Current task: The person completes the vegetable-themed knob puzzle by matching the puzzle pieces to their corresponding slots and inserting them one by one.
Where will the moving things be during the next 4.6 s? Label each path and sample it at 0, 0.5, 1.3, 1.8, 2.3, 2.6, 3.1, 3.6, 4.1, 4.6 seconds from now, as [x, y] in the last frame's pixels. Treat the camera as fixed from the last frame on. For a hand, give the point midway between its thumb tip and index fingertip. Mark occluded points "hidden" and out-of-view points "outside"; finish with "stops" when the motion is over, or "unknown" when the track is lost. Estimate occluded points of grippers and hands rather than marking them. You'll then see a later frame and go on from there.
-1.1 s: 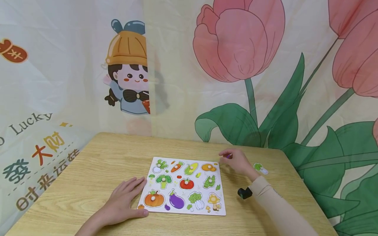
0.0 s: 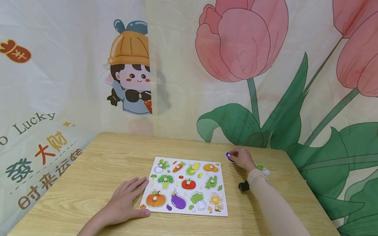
purple eggplant puzzle piece: [229, 157] [230, 158] [221, 160] [212, 170] [203, 180] [198, 186] [189, 193] [179, 200] stops
right hand: [219, 154] [219, 155] [210, 159] [200, 167] [191, 177] [187, 183] [178, 190] [169, 195] [166, 197] [166, 198]

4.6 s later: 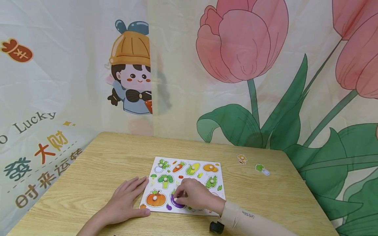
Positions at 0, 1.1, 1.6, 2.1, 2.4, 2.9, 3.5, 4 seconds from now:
green and white cabbage puzzle piece: [262, 170] [262, 170] [262, 170] [262, 170] [262, 170] [262, 170] [262, 170] [253, 171]
right hand: [166, 198] [182, 183] [213, 167] [240, 162] [248, 164] [252, 168] [252, 169] [243, 170]

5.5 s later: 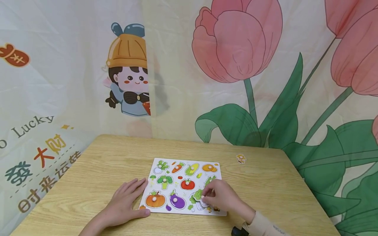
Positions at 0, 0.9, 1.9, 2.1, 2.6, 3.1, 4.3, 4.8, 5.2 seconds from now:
right hand: [192, 196] [188, 199] [187, 199] [188, 200] [205, 178] [225, 162] [231, 157] stops

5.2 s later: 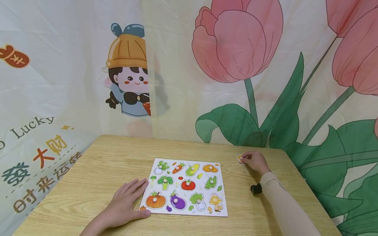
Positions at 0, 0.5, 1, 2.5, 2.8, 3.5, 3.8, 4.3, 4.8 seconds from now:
orange mushroom puzzle piece: [241, 159] [238, 164] [227, 178] [217, 200] stops
right hand: [231, 158] [227, 162] [218, 177] [207, 197] [206, 197] [206, 198] [205, 198] [206, 199] [208, 193]

